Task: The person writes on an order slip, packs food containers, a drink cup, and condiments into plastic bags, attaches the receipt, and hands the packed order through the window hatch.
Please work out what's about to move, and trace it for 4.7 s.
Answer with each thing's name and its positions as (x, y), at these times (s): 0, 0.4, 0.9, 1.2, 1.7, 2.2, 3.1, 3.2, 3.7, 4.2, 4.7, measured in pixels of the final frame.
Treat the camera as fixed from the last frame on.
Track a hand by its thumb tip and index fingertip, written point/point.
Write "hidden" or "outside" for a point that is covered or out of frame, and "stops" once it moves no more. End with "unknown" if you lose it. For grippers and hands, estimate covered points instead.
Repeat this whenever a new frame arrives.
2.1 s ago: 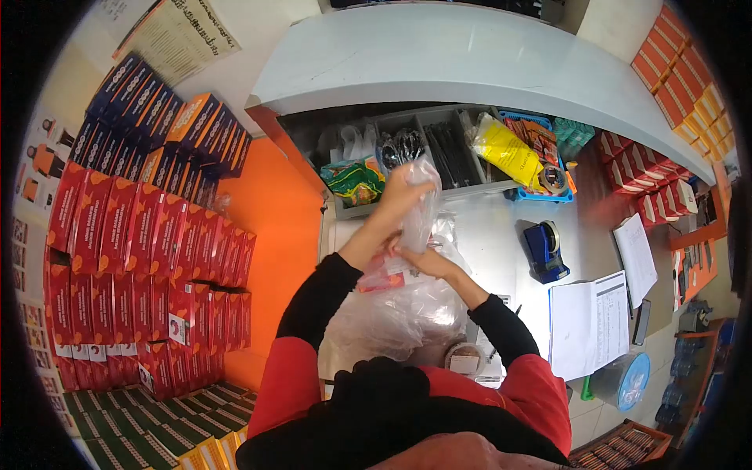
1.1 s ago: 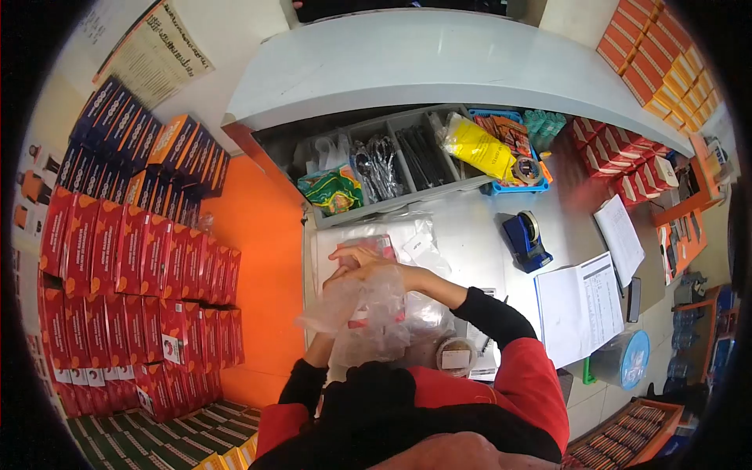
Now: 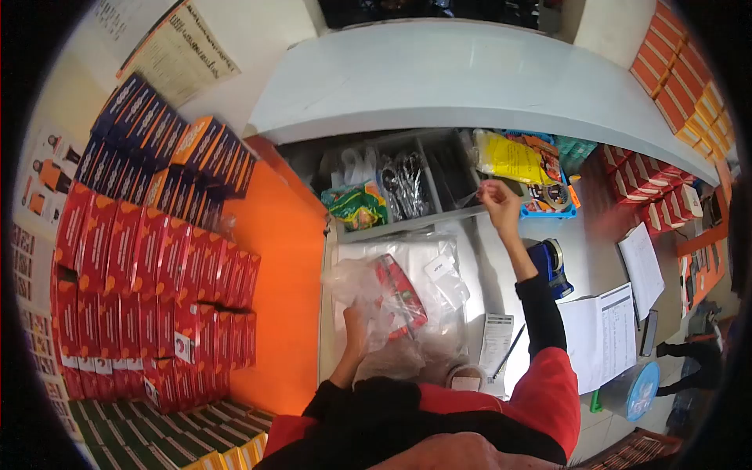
blue-printed pack of plastic bags: hidden hidden hidden hidden hidden hidden (399, 162) (410, 165) (372, 234) (379, 328) (389, 338)
thin white cable tie: (469, 196) (386, 284) (374, 299) (380, 293) (381, 299) hidden hidden hidden hidden hidden hidden
left hand: (381, 310)/(380, 309) (374, 306)/(381, 293) (373, 296)/(371, 285) (372, 296)/(373, 287) (374, 298)/(372, 287) (380, 310)/(380, 294) (362, 221)/(361, 203) (365, 212)/(357, 184) (325, 286)/(312, 255) (329, 394)/(321, 346) (356, 362)/(362, 342)
right hand: (483, 192)/(482, 184) (388, 289)/(385, 286) (379, 317)/(369, 312) (383, 298)/(383, 289) (385, 294)/(385, 289) (395, 296)/(397, 295) (393, 129)/(394, 124) (406, 125)/(404, 122) (392, 233)/(389, 222) (340, 364)/(338, 352) (371, 353)/(374, 346)

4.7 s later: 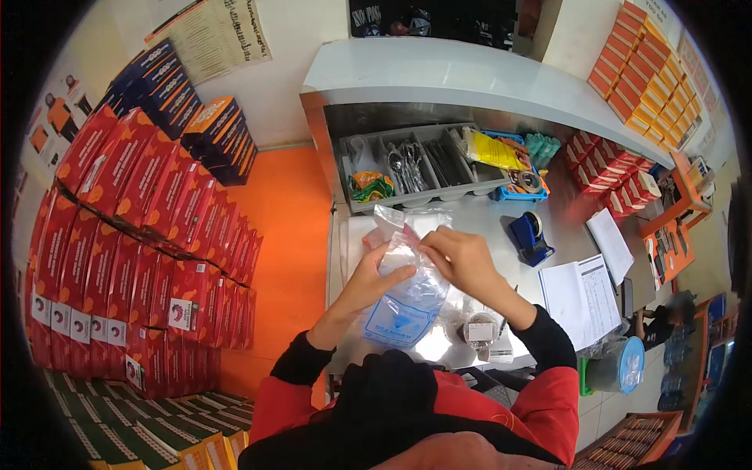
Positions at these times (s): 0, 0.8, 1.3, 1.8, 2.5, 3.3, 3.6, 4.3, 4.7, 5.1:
blue-printed pack of plastic bags: (404, 294) (342, 310) (387, 145) (390, 154) stops
small clear plastic cup bag: hidden (509, 213) (530, 213) (497, 267) (403, 304) (435, 301) (408, 313) (397, 302) (411, 308) (436, 309)
left hand: (410, 267)/(411, 252) (359, 247)/(364, 248) (394, 150)/(400, 148) (485, 264)/(488, 267) (421, 342)/(416, 341) (410, 326)/(412, 323) (405, 320)/(408, 309) (392, 308)/(389, 319) (381, 294)/(385, 297) (448, 293)/(449, 284)
right hand: (427, 250)/(429, 243) (562, 191)/(552, 197) (522, 236)/(529, 235) (506, 274)/(518, 266) (412, 321)/(410, 330) (466, 295)/(469, 297) (430, 314)/(431, 319) (422, 313)/(427, 311) (453, 299)/(449, 307) (452, 310)/(454, 303)

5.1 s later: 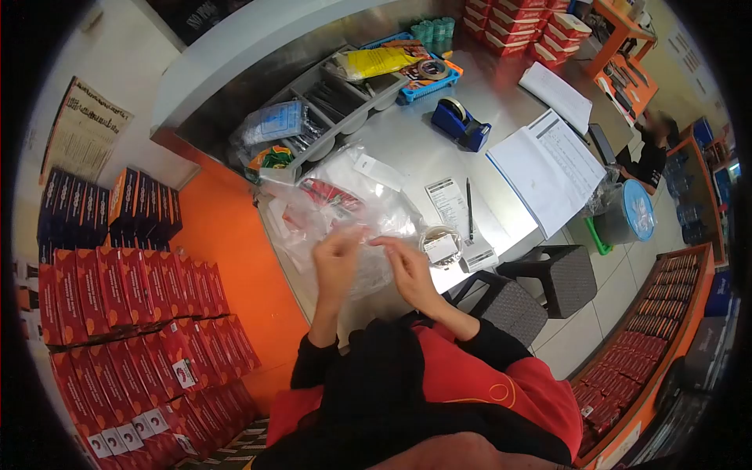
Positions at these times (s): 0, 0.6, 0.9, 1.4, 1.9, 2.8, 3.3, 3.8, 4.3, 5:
sealed cup of brown drink: (441, 247) (441, 247) (441, 247) (436, 243) (453, 224) (435, 260) (438, 259) (440, 255) stops
small clear plastic cup bag: (362, 256) (420, 187) (411, 209) (391, 220) (414, 231) (426, 248) (432, 256) (437, 253) (435, 241) (444, 245)
left hand: (361, 235)/(360, 224) (412, 214)/(406, 189) (392, 224)/(400, 214) (381, 213)/(378, 211) (417, 221)/(430, 214) (419, 258)/(417, 259) (409, 272)/(403, 275) (423, 274)/(417, 277) (416, 262)/(410, 258) (442, 221)/(457, 224)
right hand: (382, 248)/(382, 238) (392, 166)/(400, 124) (426, 203)/(406, 181) (442, 266)/(441, 219) (466, 239)/(468, 190) (450, 273)/(435, 232) (466, 245)/(463, 249) (467, 237)/(465, 237) (466, 229)/(469, 225) (450, 237)/(447, 231)

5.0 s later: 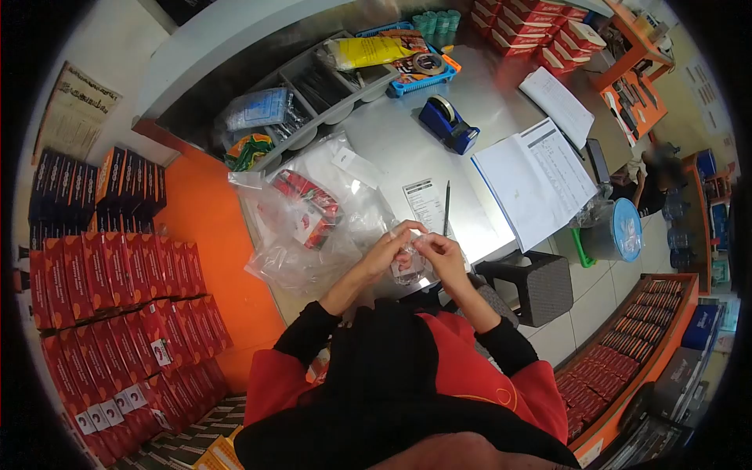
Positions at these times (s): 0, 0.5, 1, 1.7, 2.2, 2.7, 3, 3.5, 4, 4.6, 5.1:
clear plastic bag with red food boxes: (303, 215) (303, 215) (303, 215) (303, 215) (303, 215) (303, 215) (303, 215) (305, 214) (299, 216) (295, 234) (306, 228)
sealed cup of brown drink: (409, 263) (405, 262) (401, 260) (406, 254) (403, 256) (402, 260) (395, 271) (365, 233) (278, 169) stops
small clear plastic cup bag: (409, 255) (412, 256) (397, 249) (401, 243) (401, 250) (400, 254) (393, 268) (360, 232) (281, 169) stops
left hand: (409, 231)/(424, 235) (410, 258)/(417, 236) (394, 271)/(398, 265) (395, 271)/(399, 264) (372, 277)/(369, 271) (396, 267)/(397, 263) (395, 254)/(399, 244) (278, 193)/(255, 174) (275, 174)/(267, 152) (276, 219)/(272, 180) (273, 240)/(280, 227)
right hand: (416, 247)/(414, 241) (407, 262)/(415, 246) (411, 259)/(409, 248) (415, 243)/(414, 243) (429, 238)/(428, 252) (406, 254)/(398, 251) (398, 266)/(394, 267) (375, 234)/(359, 189) (282, 179)/(273, 163) (270, 215)/(270, 204) (357, 77)/(355, 78)

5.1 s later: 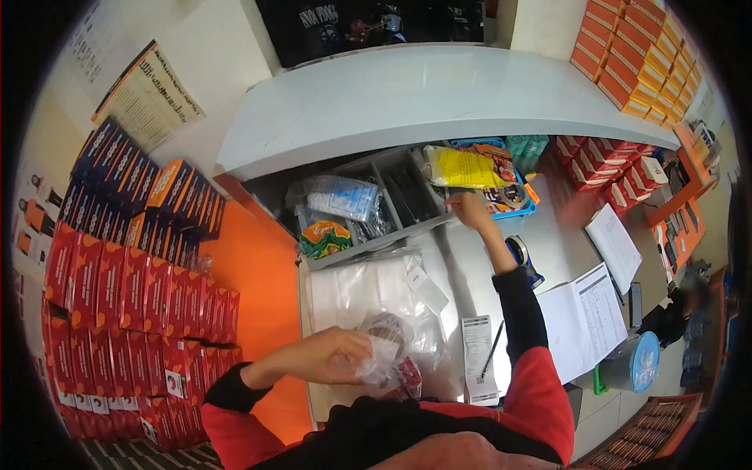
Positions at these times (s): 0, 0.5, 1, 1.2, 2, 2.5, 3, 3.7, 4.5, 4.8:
clear plastic bag with red food boxes: (385, 367) (378, 352) (381, 363) (382, 370) (380, 385) (377, 383) (379, 380) (380, 376) (387, 377) (390, 375)
thin white cable tie: hidden hidden (432, 209) (410, 309) hidden hidden (367, 360) (367, 351) (381, 335) (387, 330)
left hand: (358, 379)/(367, 369) (346, 360)/(353, 355) (356, 330)/(366, 330) (357, 331)/(367, 330) (387, 372)/(386, 361) (371, 365)/(371, 358) (367, 345)/(363, 340) (358, 334)/(357, 327) (372, 344)/(373, 338) (382, 335)/(383, 329)
right hand: (453, 204)/(449, 203) (441, 188)/(442, 186) (446, 194)/(444, 194) (416, 283)/(412, 282) (381, 362)/(375, 362) (377, 361)/(375, 350) (373, 372)/(373, 363) (384, 360)/(372, 355) (389, 336)/(382, 327) (397, 331)/(391, 324)

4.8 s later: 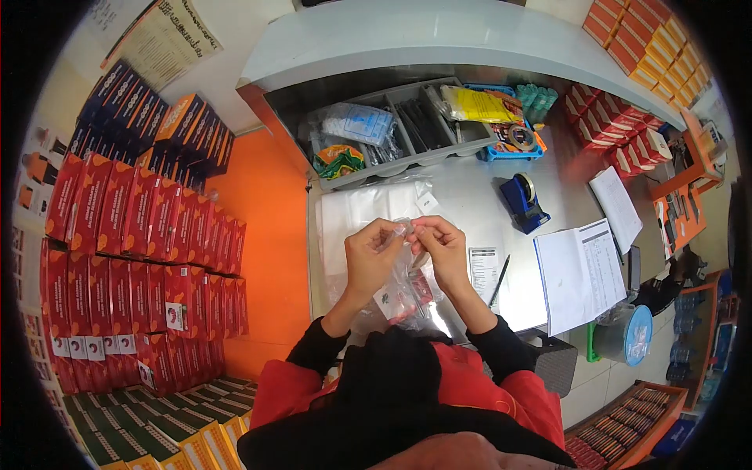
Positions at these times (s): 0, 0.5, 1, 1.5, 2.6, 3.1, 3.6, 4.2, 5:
clear plastic bag with red food boxes: (402, 291) (405, 285) (401, 287) (401, 293) (416, 284) (397, 288) stops
sealed cup of brown drink: (402, 239) (402, 239) (402, 239) (402, 239) (448, 245) (461, 246) stops
small clear plastic cup bag: (402, 236) (402, 236) (402, 236) (402, 236) (448, 245) (461, 246) stops
thin white cable tie: (407, 229) (418, 220) (440, 214) hidden hidden hidden hidden hidden hidden
blue tape dispenser: (523, 203) (523, 203) (523, 203) (523, 203) (523, 203) (523, 203) (524, 200) (534, 197) (542, 194)
left hand: (400, 234)/(403, 228) (413, 228)/(416, 221) (429, 216)/(431, 214) (433, 231)/(433, 224) (466, 231)/(467, 229) (465, 234)/(464, 228) (538, 241)/(540, 232) (540, 226)/(535, 227) (489, 290)/(487, 292)
right hand: (417, 229)/(410, 223) (425, 224)/(421, 217) (460, 194)/(457, 191) (499, 237)/(500, 226) (451, 269)/(457, 221) (467, 267)/(480, 243) (538, 212)/(538, 215) (554, 269)/(553, 271) (536, 293)/(540, 297)

